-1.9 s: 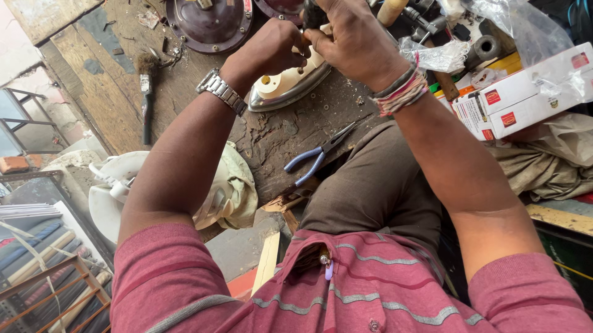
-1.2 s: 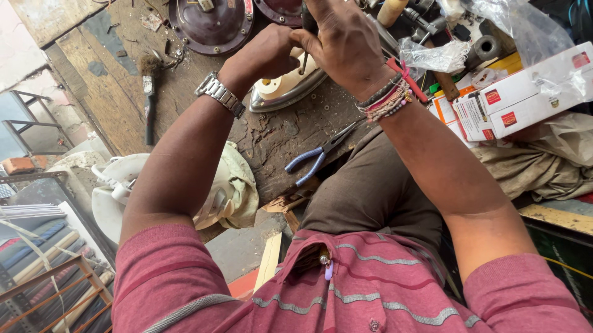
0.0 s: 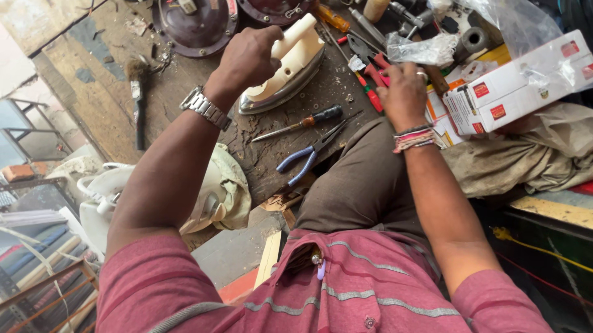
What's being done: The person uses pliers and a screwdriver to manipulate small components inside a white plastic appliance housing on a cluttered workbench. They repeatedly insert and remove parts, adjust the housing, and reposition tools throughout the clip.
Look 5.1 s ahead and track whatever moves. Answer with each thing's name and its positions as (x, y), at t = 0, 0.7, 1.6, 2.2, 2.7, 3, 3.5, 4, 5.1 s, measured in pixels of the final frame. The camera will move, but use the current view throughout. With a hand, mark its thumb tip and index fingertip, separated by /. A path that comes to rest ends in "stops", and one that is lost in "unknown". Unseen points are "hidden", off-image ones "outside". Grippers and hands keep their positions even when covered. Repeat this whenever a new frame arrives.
blue-handled needle-nose pliers: (316, 148) (316, 149) (319, 41) (297, 46) (296, 48) (291, 53) (287, 53) (293, 40) (298, 53)
clothes iron with white plastic housing: (286, 68) (288, 69) (278, 84) (280, 82) (280, 83) (281, 83) (277, 82) (282, 78) (277, 81)
left hand: (277, 57)/(282, 33) (279, 61)/(281, 36) (297, 83)/(312, 58) (288, 71)/(289, 53) (286, 73)/(290, 23) (291, 74)/(291, 24) (280, 68)/(286, 32) (280, 69)/(292, 41) (283, 67)/(296, 52)
right hand: (378, 91)/(385, 74) (326, 147)/(320, 134) (306, 34)/(308, 18) (289, 36)/(281, 7) (289, 39)/(280, 14) (289, 49)/(271, 18) (286, 30)/(268, 20) outside/(283, 2) (287, 34)/(296, 13)

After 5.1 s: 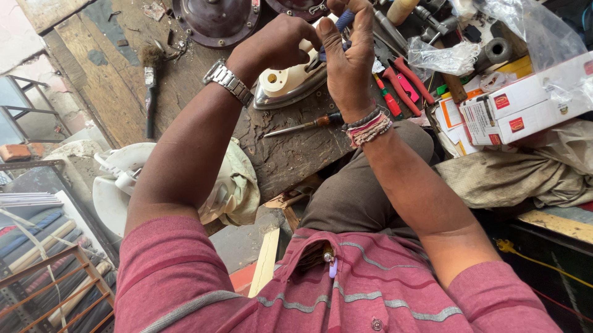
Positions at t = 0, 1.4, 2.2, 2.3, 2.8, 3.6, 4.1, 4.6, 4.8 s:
blue-handled needle-nose pliers: (331, 44) (323, 137) (315, 137) (315, 137) (315, 137) (315, 137) (325, 136) (333, 132) (358, 74)
clothes iron with white plastic housing: (300, 73) (299, 69) (298, 67) (298, 68) (300, 67) (302, 67) (304, 68) (302, 68) (303, 61)
left hand: (308, 59)/(323, 45) (307, 53)/(323, 33) (302, 57)/(308, 29) (304, 56)/(310, 29) (305, 56)/(310, 28) (305, 56)/(311, 29) (303, 57)/(309, 29) (309, 42)/(311, 21) (312, 40)/(317, 19)
right hand: (323, 24)/(333, 3) (280, 153)/(285, 142) (309, 74)/(308, 69) (309, 71)/(309, 68) (314, 74)/(308, 68) (312, 86)/(315, 79) (289, 156)/(285, 152) (307, 137)/(296, 137) (351, 74)/(336, 72)

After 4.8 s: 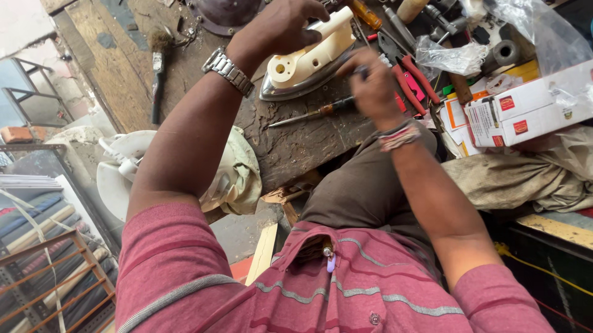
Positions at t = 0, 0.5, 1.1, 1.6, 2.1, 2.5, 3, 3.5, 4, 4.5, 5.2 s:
blue-handled needle-nose pliers: (362, 74) (340, 43) (338, 49) (337, 50) (346, 30) (359, 43) (345, 50) (335, 51) (335, 57) (355, 25) (346, 51)
clothes iron with white plastic housing: (308, 59) (307, 70) (308, 72) (306, 73) (306, 70) (305, 69) (306, 71) (305, 71) (303, 74) (304, 72) (307, 69)
left hand: (317, 39)/(323, 18) (323, 64)/(334, 46) (321, 61)/(327, 48) (316, 62)/(328, 50) (313, 63)/(329, 48) (314, 66)/(330, 52) (313, 63)/(329, 53) (311, 63)/(326, 52) (309, 67)/(322, 53) (310, 69)/(330, 53) (315, 53)/(327, 42)
right hand: (356, 73)/(341, 71) (344, 22)/(340, 6) (338, 22)/(336, 6) (335, 30)/(342, 7) outside/(347, 7) (378, 11)/(372, 9) (360, 25)/(362, 5) (324, 33)/(340, 12) (329, 23)/(324, 19) outside (352, 29)/(355, 11)

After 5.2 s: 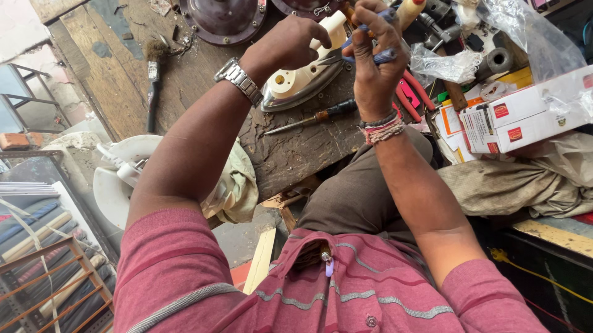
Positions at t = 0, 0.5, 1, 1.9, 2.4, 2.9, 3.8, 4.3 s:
blue-handled needle-nose pliers: (347, 54) (345, 55) (339, 57) (339, 62) (371, 58) (354, 69) (331, 63) hidden
left hand: (315, 54)/(327, 43) (314, 56)/(327, 45) (316, 56)/(327, 45) (319, 64)/(326, 44) (323, 67)/(351, 43) (342, 70)/(341, 62) (314, 54)/(311, 32) (310, 50)/(312, 32)
right hand: (353, 32)/(356, 14) (354, 34)/(354, 17) (336, 43)/(341, 20) (321, 42)/(331, 40) (384, 23)/(385, 22) (361, 99)/(364, 59) (356, 56)/(357, 51) (332, 74)/(325, 63)

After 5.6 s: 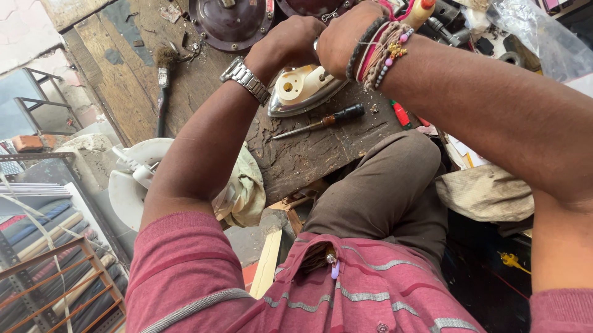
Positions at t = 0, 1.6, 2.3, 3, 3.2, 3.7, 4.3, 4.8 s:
blue-handled needle-nose pliers: (329, 72) (353, 122) (348, 121) stops
clothes iron with white plastic housing: (310, 80) (318, 73) (315, 68) stops
left hand: (321, 62)/(324, 42) (324, 45)/(313, 56) (334, 54)/(332, 43) (333, 56)/(328, 54) (335, 58)/(331, 53) (316, 43)/(307, 39) stops
right hand: (348, 66)/(342, 58) (347, 140)/(358, 129) (344, 69)/(349, 64) (339, 55)/(339, 45) (339, 57)/(339, 48) (327, 65)/(328, 60) (324, 66)/(325, 64) (322, 67)/(324, 65)

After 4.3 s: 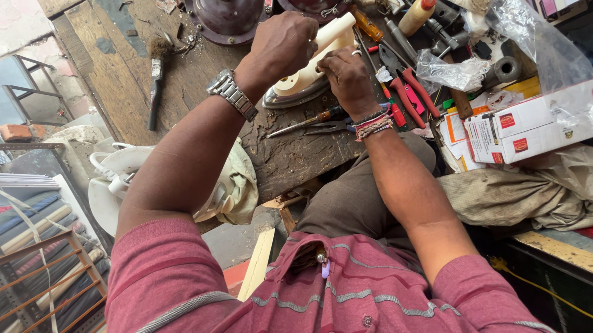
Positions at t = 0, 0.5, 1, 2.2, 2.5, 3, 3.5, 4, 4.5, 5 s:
blue-handled needle-nose pliers: (344, 126) (344, 126) (344, 126) (344, 126) (344, 126) (344, 126) (346, 123) (355, 119) (353, 48) (334, 52)
left hand: (314, 45)/(306, 42) (315, 46)/(306, 42) (316, 48)/(305, 43) (316, 47)/(305, 42) (317, 47)/(307, 41) (316, 48)/(306, 42) (315, 45)/(306, 41) (344, 82)/(349, 69) (340, 62)/(350, 39) (337, 38)/(331, 31)
right hand: (320, 67)/(321, 64) (318, 68)/(321, 65) (319, 69)/(320, 67) (318, 68)/(319, 66) (322, 72)/(318, 68) (329, 68)/(329, 62) (356, 128)/(361, 109) (368, 129)/(373, 113) (336, 25)/(348, 8) (334, 17)/(326, 14)

